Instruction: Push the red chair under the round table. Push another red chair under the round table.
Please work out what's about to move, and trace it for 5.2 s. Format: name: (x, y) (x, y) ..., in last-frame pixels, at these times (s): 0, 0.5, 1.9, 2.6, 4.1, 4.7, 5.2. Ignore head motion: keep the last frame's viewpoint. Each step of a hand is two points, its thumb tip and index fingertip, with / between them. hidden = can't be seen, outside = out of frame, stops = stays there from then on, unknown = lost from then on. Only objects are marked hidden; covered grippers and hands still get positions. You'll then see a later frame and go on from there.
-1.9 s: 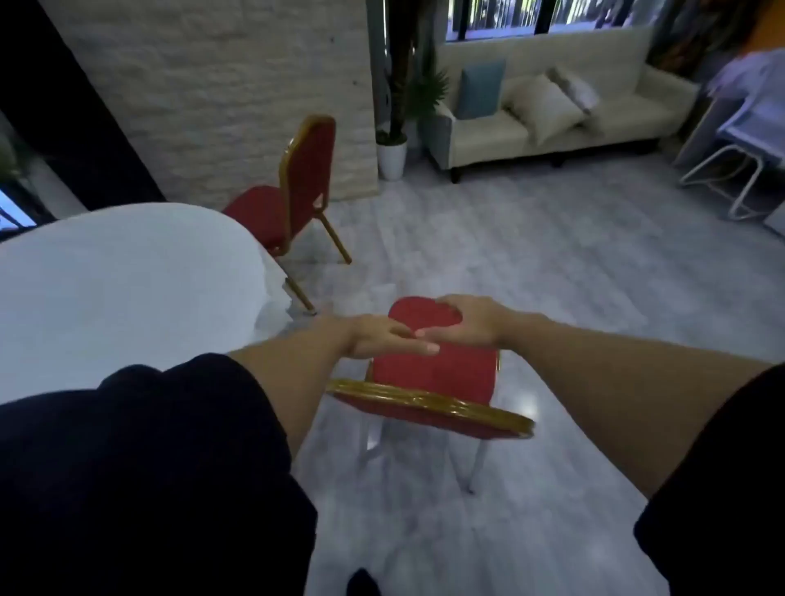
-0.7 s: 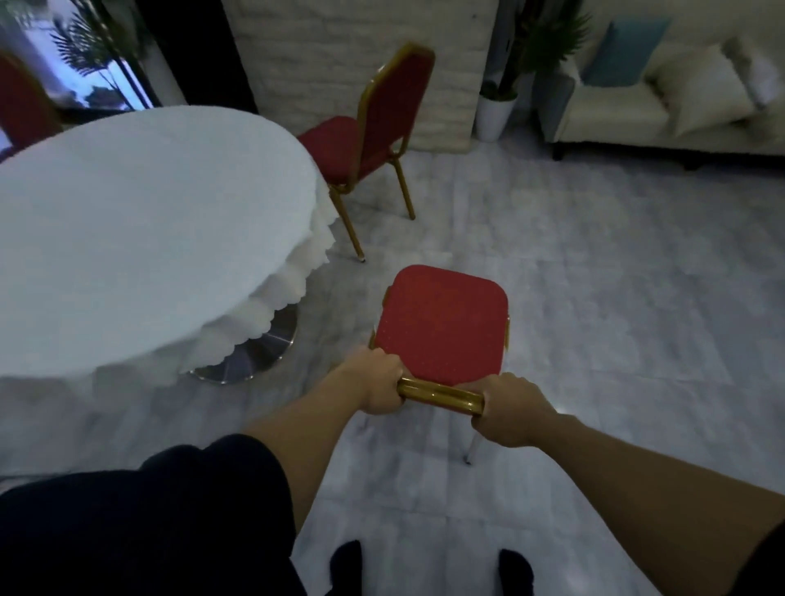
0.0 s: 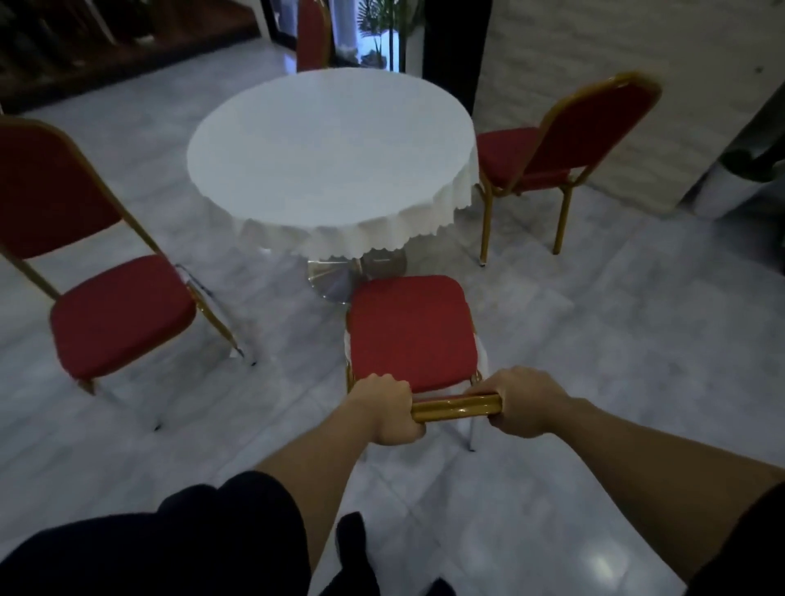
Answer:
red chair with gold frame: (413, 359) (387, 321) (417, 278) stops
red chair with gold frame and gold legs: (548, 150) (548, 150) (548, 150) (548, 150) (542, 141) (538, 147) (536, 161)
left hand: (418, 423)/(398, 424) (382, 366)/(405, 357) (487, 146)/(466, 144) (629, 76)/(604, 66) (614, 98)/(601, 103) (604, 99)/(604, 106) (643, 104)/(653, 102)
right hand: (488, 412)/(455, 399) (458, 341)/(439, 344) (498, 148)/(507, 153) (626, 79)/(645, 60) (633, 96)/(617, 80) (629, 95)/(619, 100) (649, 96)/(634, 104)

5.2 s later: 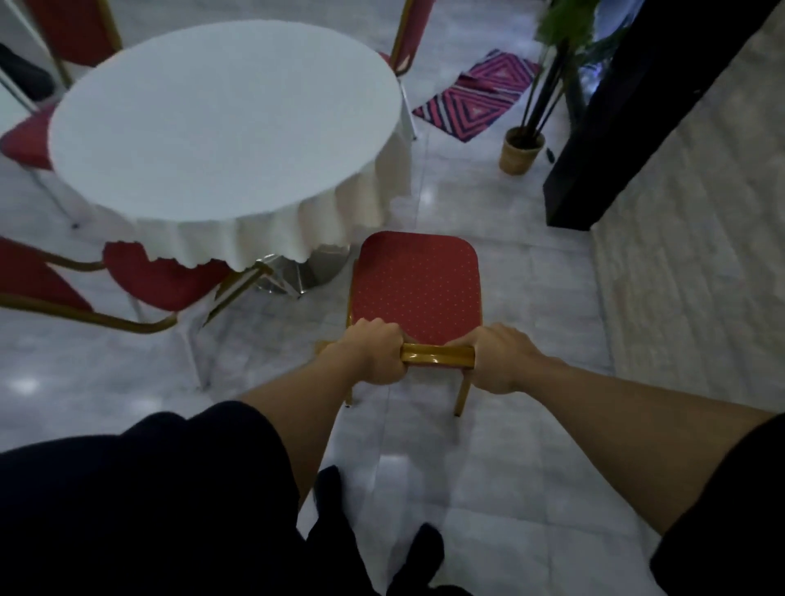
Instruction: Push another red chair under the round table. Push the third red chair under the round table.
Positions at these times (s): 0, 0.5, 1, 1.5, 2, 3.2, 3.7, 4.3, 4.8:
red chair with gold frame and gold legs: (415, 307) (383, 323) (379, 285) (387, 263) (399, 249) (430, 220) stops
left hand: (401, 362)/(408, 373) (421, 395)/(436, 384) (425, 321)/(438, 309) (459, 253)/(458, 238) (487, 218)/(480, 209) (507, 45)/(462, 55) outside outside outside
right hand: (466, 366)/(434, 352) (473, 365)/(447, 365) (467, 296)/(445, 297) (488, 228)/(463, 231) (503, 196)/(483, 202) (521, 41)/(498, 43) outside outside outside

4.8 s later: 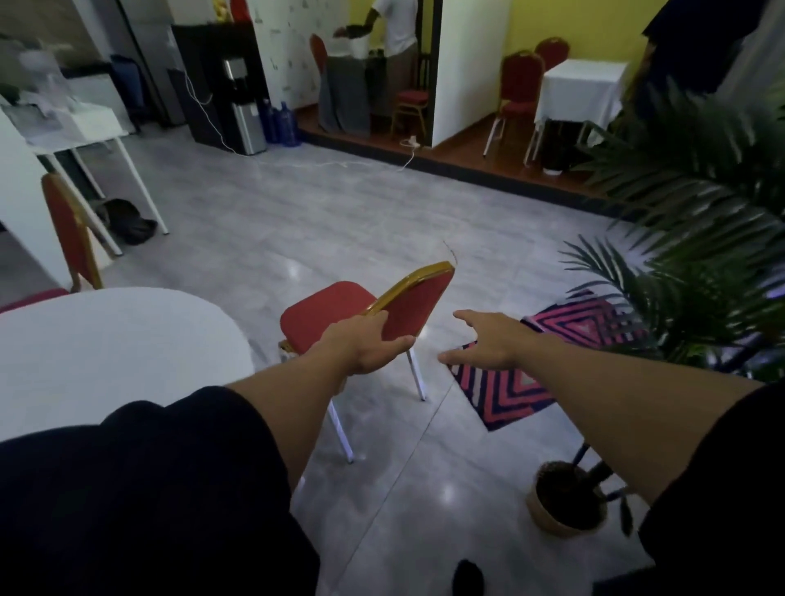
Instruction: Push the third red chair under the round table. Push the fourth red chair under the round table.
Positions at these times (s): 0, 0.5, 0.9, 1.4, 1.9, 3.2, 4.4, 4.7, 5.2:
red chair with gold frame: (362, 313) (362, 313) (358, 311) (345, 314) (327, 332) (315, 376) (288, 394) stops
left hand: (415, 336)/(386, 316) (420, 306)/(397, 296) (400, 303)/(400, 303) (392, 293)/(390, 292) (394, 282)/(392, 283) (390, 264)/(379, 264) (274, 204)/(251, 234) (223, 178)/(199, 196) (186, 156)/(163, 171)
right hand: (436, 356)/(452, 310) (440, 297)/(429, 259) (419, 288)/(415, 288) (409, 275)/(408, 280) (396, 262)/(391, 268) (366, 250)/(367, 256) (277, 204)/(257, 226) (226, 169)/(209, 183) (191, 145)/(176, 151)

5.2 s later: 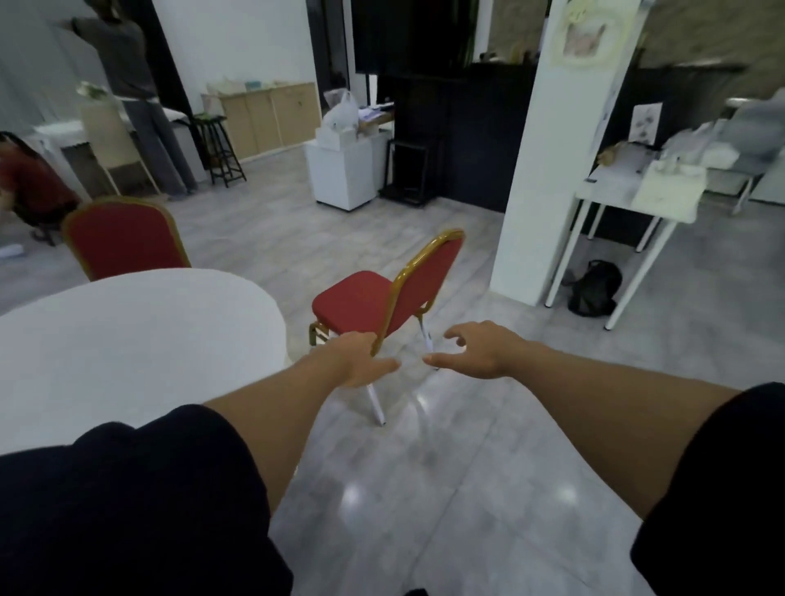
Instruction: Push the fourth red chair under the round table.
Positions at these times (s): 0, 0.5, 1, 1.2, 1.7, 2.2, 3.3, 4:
red chair with gold frame: (386, 299) (386, 299) (386, 299) (386, 299) (382, 298) (385, 297) (369, 322) (339, 334)
left hand: (401, 360)/(374, 341) (453, 260)/(426, 260) (465, 238)/(436, 239) (455, 246)/(424, 235) (431, 259)/(426, 261) (435, 259)/(434, 263) (437, 250)/(426, 254) (398, 257)/(387, 260)
right hand: (420, 357)/(446, 333) (459, 256)/(476, 245) (468, 234)/(466, 219) (463, 242)/(455, 227) (446, 251)/(430, 245) (447, 244)/(443, 252) (425, 231)/(430, 237) (380, 236)/(388, 232)

